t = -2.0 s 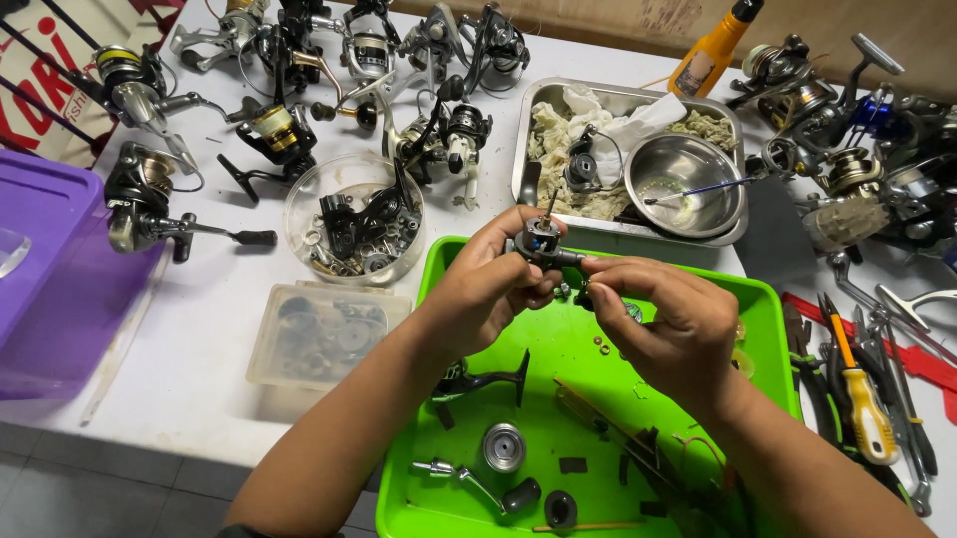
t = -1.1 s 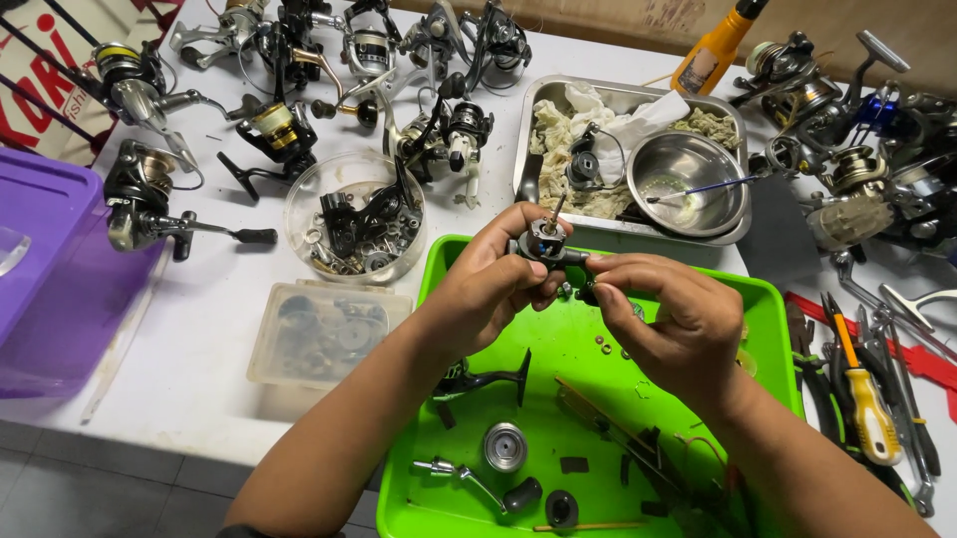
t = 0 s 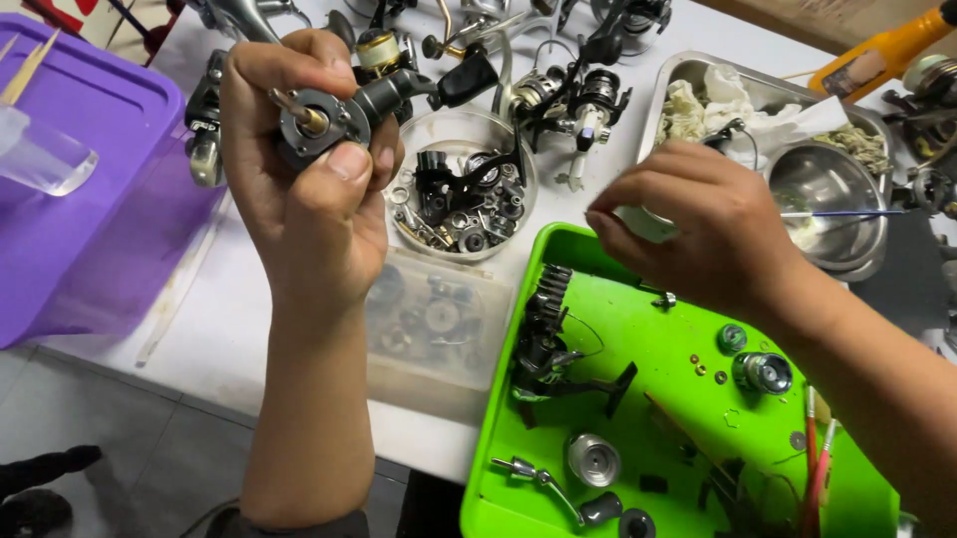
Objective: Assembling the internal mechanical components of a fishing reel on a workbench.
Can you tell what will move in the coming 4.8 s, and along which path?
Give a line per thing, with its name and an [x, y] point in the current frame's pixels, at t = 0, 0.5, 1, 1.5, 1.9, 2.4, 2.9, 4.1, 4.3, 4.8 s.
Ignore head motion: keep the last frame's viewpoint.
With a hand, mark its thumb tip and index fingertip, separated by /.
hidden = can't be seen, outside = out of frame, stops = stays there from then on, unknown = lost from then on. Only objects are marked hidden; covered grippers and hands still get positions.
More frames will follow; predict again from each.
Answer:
dark fishing reel body with shaft and crank handle: [326, 127] [250, 102] [278, 103] [656, 228] [759, 285] [735, 280] [715, 276] [619, 238] stops
left hand: [356, 151]/[329, 98] [277, 135]/[241, 75] [298, 136]/[274, 81] [642, 260]/[675, 208] [775, 326]/[778, 264] [764, 315]/[760, 271] [765, 325]/[723, 260] [625, 267]/[637, 208] [625, 264]/[638, 202] [635, 269]/[643, 204]
right hand: [583, 215]/[599, 216] [473, 128]/[493, 136] [496, 94]/[530, 116] [828, 298]/[829, 256] [945, 414]/outside [931, 440]/[946, 401] [879, 435]/[885, 395] [663, 198]/[671, 201] [673, 191]/[682, 201] [669, 189]/[682, 203]

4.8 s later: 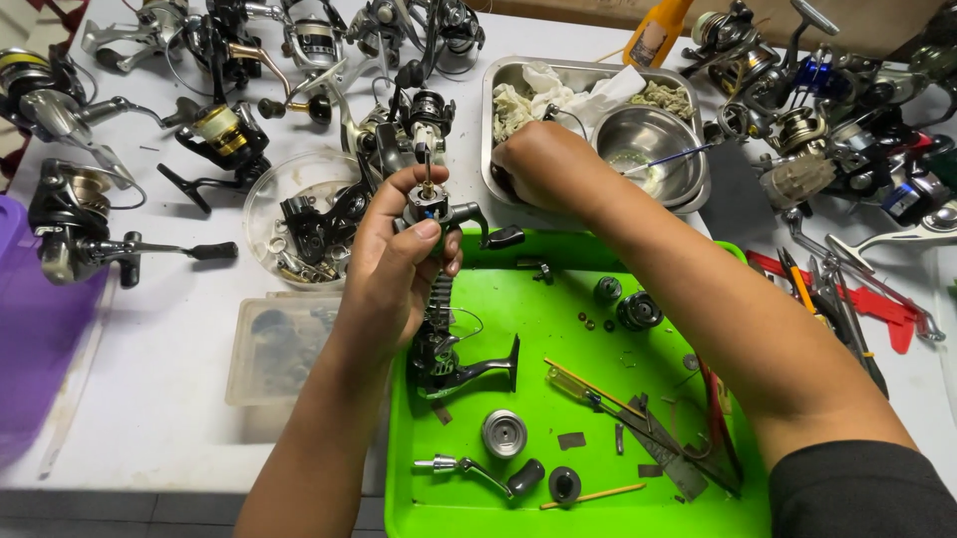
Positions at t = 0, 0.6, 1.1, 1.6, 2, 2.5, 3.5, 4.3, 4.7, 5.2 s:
dark fishing reel body with shaft and crank handle: [426, 208] [438, 213] [480, 243] [512, 265] [511, 258] [530, 274] [534, 282] [527, 276] stops
dark green and silver reel spool: [639, 311] [639, 311] [639, 311] [639, 311] [640, 310] [689, 261] [605, 242] [590, 268] [587, 278] [628, 257]
left hand: [433, 231]/[442, 176] [446, 234]/[452, 174] [492, 265]/[500, 204] [534, 291]/[530, 228] [530, 278]/[519, 228] [541, 299]/[514, 257] [543, 308]/[529, 263] [550, 305]/[536, 252] [548, 305]/[548, 244] [546, 301]/[555, 249]
right hand: [510, 165]/[524, 174] [509, 169]/[523, 164] [596, 184]/[614, 203] [656, 308]/[655, 279] [638, 321]/[635, 282] [723, 253]/[707, 232] [642, 237]/[633, 227] [594, 303]/[624, 258] [588, 317]/[614, 286] [645, 289]/[667, 270]

